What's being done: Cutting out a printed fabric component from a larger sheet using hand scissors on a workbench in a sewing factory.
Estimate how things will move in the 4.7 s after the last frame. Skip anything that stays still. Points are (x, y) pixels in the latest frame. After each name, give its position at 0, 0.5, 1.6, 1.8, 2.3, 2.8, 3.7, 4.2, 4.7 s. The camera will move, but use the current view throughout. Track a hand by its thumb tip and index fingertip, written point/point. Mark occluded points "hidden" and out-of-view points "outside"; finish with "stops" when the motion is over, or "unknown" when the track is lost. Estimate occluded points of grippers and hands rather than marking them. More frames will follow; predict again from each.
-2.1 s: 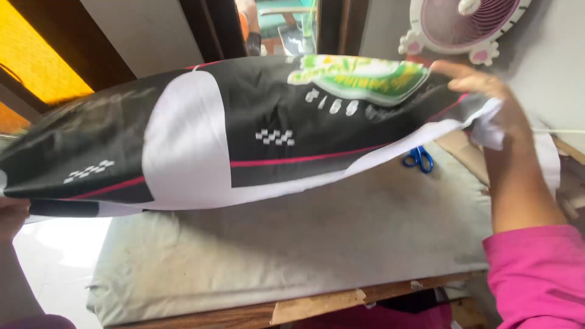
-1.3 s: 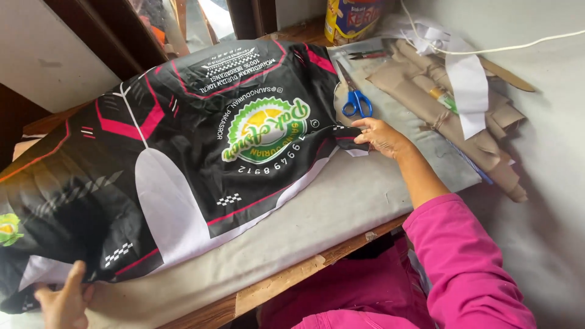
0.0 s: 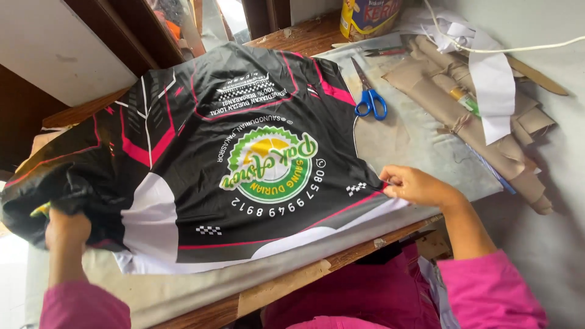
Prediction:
black printed jersey fabric: (201, 164) (255, 112) (261, 120) (241, 133) (249, 143) (288, 89) (296, 125) stops
blue-handled scissors: (367, 93) (367, 93) (367, 93) (367, 93) (367, 93) (367, 93) (367, 93) (407, 116) (391, 220)
right hand: (387, 191)/(383, 186) (362, 252)/(350, 242) (352, 127)/(350, 130) (393, 80)/(393, 83) (311, 78)/(310, 79) (371, 129)/(366, 120) (356, 169)/(349, 152) (426, 142)/(436, 136) (436, 262)/(435, 263)

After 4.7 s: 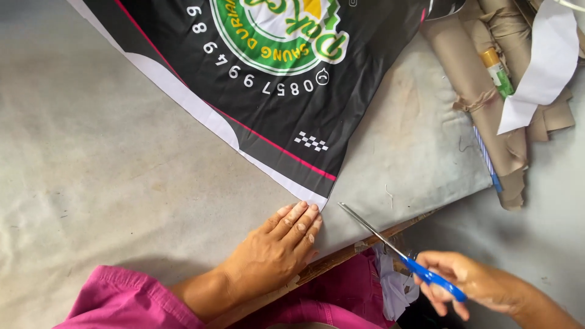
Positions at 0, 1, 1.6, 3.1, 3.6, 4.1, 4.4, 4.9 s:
blue-handled scissors: (405, 260) (386, 247) (390, 234) (383, 229) (373, 227) (361, 227) (351, 222) (344, 217)
left hand: (317, 251)/(323, 220) (315, 247)/(319, 217) (313, 244)/(318, 220) (302, 245)/(314, 223) (301, 246)/(314, 223) stops
right hand: (429, 290)/(423, 286) (421, 277)/(402, 276) (404, 267)/(415, 258) (396, 261)/(407, 252) (388, 258)/(399, 248) (370, 257)/(383, 251) (364, 255)/(376, 246) (356, 251)/(369, 241)

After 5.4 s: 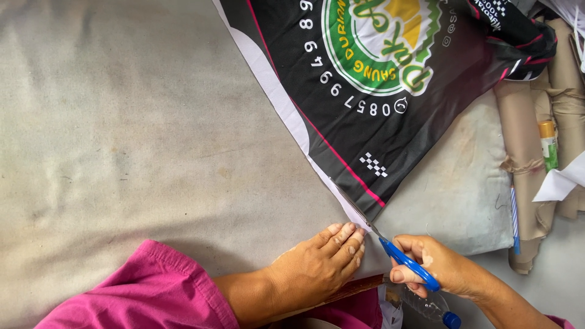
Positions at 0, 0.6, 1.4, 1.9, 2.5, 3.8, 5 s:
blue-handled scissors: (381, 239) (376, 232) (377, 230) (374, 229) (371, 224) (362, 217) (306, 247)
left hand: (351, 272)/(364, 249) (350, 271)/(364, 249) (350, 273)/(364, 250) (350, 272)/(364, 250) (350, 272)/(363, 250) (351, 278)/(363, 266) (281, 139)/(280, 141)
right hand: (389, 277)/(402, 269) (384, 266)/(393, 258) (381, 264)/(392, 260) (378, 261)/(388, 259) (374, 253)/(380, 256) (356, 245)/(385, 246) (303, 266)/(294, 288)

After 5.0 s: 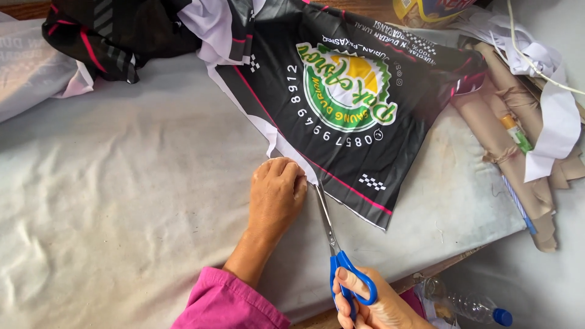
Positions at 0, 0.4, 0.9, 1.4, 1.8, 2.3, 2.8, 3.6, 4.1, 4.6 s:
blue-handled scissors: (336, 253) (333, 254) (333, 252) (336, 248) (334, 248) (334, 244) (342, 242) (347, 232) (348, 222) (350, 218)
right hand: (337, 268)/(335, 289) (328, 270)/(331, 290) (328, 268)/(332, 288) (336, 261)/(333, 284) (331, 264)/(334, 285) (331, 259)/(333, 279) (335, 261)/(346, 277) (343, 253)/(357, 262) (345, 238)/(356, 254) (345, 238)/(361, 244)

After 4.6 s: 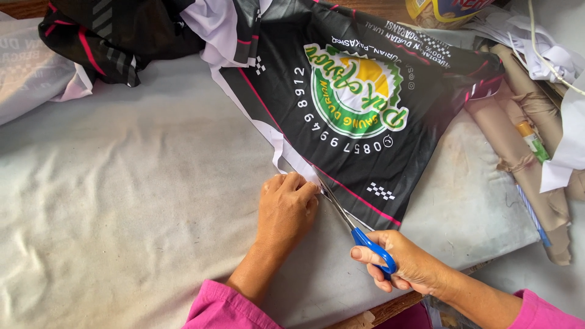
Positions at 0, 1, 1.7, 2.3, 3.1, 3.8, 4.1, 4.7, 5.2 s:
black printed jersey fabric: (336, 87) (336, 87) (336, 87) (336, 87) (336, 87) (354, 144) (363, 186) (361, 197) (361, 201)
blue-handled scissors: (356, 231) (352, 208) (345, 197) (337, 191) (390, 194) (411, 267) (435, 318) outside outside
left hand: (306, 196)/(314, 193) (305, 194)/(310, 195) (308, 192)/(309, 197) (309, 190)/(308, 198) (310, 195)/(313, 182) (308, 306)/(308, 309) outside outside outside
right hand: (350, 253)/(368, 259) (351, 230)/(370, 231) (342, 220)/(366, 220) (334, 214)/(357, 216) (379, 228)/(399, 218) (423, 295)/(424, 281) outside/(441, 328) outside outside

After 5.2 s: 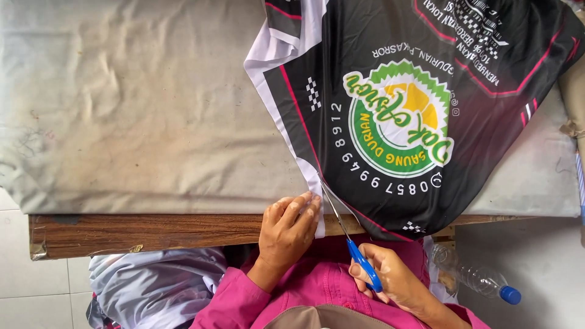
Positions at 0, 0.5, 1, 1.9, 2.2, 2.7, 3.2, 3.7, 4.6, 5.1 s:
black printed jersey fabric: (402, 101) (392, 98) (386, 97) (378, 94) (375, 94) (370, 88) (365, 85) (361, 84) (386, 65) hidden
blue-handled scissors: (350, 242) (349, 238) (352, 231) (355, 220) (356, 220) (359, 211) (368, 200) (367, 186) (564, 151) (575, 193)
left hand: (317, 204)/(319, 199) (314, 203)/(316, 198) (310, 204)/(313, 199) (307, 203)/(308, 207) (306, 202)/(307, 206) (304, 200)/(303, 208) (303, 201)/(302, 207) (301, 203)/(303, 205) (315, 220)/(317, 219) unknown
right hand: (349, 268)/(359, 273) (350, 265)/(362, 269) (357, 256)/(367, 261) (362, 247)/(374, 251) (366, 247)/(379, 249) (371, 238)/(386, 240) (381, 228)/(397, 223) (383, 214)/(398, 206) (545, 161)/(561, 161) (415, 234)/(416, 202)

